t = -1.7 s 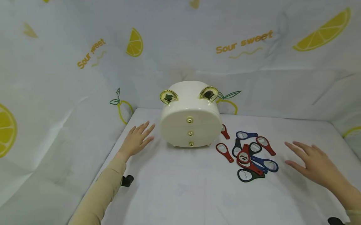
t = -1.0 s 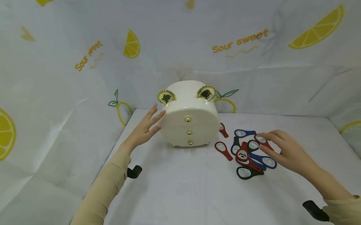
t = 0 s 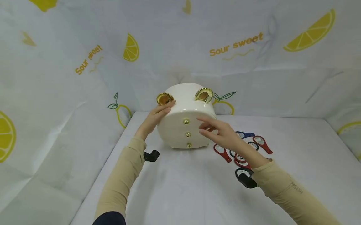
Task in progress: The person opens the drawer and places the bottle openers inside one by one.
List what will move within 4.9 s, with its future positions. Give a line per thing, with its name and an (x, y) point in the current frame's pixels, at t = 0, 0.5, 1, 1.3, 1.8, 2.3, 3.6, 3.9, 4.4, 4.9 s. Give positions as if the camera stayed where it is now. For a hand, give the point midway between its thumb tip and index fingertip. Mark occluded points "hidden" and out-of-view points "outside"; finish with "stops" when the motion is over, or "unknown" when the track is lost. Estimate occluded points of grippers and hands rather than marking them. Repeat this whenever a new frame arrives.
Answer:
cream top drawer with gold knob: (186, 120) (186, 120) (187, 119) (187, 119) (189, 125) (190, 131) (192, 134) stops
right hand: (203, 126) (193, 122) (192, 122) (192, 122) (195, 130) (196, 141) (217, 150) (238, 151) (253, 157) (253, 164)

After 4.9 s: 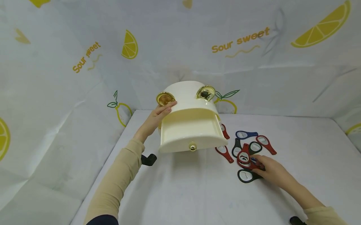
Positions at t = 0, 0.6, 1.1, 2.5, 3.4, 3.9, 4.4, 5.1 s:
red bottle opener: (250, 164) (249, 168) (248, 151) (198, 114) (186, 129) stops
right hand: (256, 166) (257, 170) (261, 154) (210, 117) (195, 130) (193, 130) (194, 128) (220, 117)

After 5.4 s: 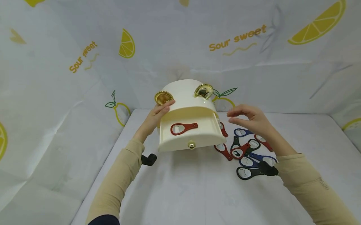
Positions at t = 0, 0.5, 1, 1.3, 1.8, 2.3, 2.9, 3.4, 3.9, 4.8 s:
red bottle opener: (241, 151) (241, 151) (241, 151) (241, 150) (240, 148) (242, 145) (248, 131) (243, 121) (226, 114) (186, 122)
right hand: (234, 119) (245, 131) (247, 141) (249, 146) (249, 148) (252, 146) (261, 133) (256, 124) (240, 117) (197, 122)

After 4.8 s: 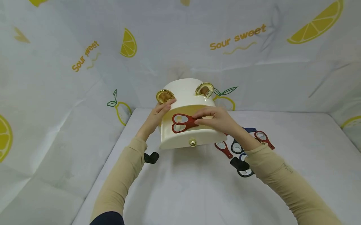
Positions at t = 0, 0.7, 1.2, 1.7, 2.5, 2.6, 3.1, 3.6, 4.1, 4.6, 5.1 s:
right hand: (198, 120) (195, 125) (194, 124) (202, 119) (243, 116) (248, 116) (265, 119) (269, 127) (268, 132) (266, 138) (268, 140)

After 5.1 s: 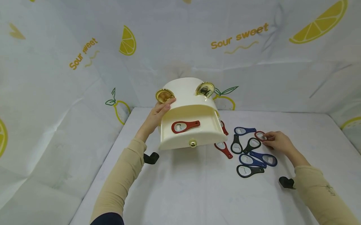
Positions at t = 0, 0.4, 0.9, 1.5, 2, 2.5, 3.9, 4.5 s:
red bottle opener: (265, 139) (266, 138) (268, 138) (265, 129) (255, 121) (239, 114) (190, 122) (187, 123)
right hand: (269, 140) (270, 140) (273, 141) (270, 133) (260, 125) (245, 118) (194, 124) (189, 123)

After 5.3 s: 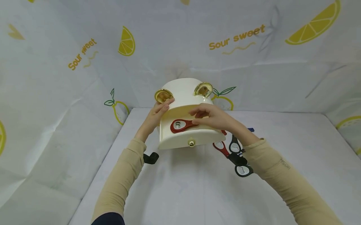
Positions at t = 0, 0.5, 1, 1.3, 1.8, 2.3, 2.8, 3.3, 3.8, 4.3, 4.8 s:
cream top drawer with gold knob: (191, 132) (191, 132) (191, 132) (191, 132) (191, 132) (190, 131) (190, 129) (188, 124) (188, 118) (187, 116) (186, 115)
right hand: (196, 118) (219, 113) (216, 129) (211, 136) (199, 144) (197, 146) (196, 142) (194, 132) (193, 123) (191, 119) (192, 119)

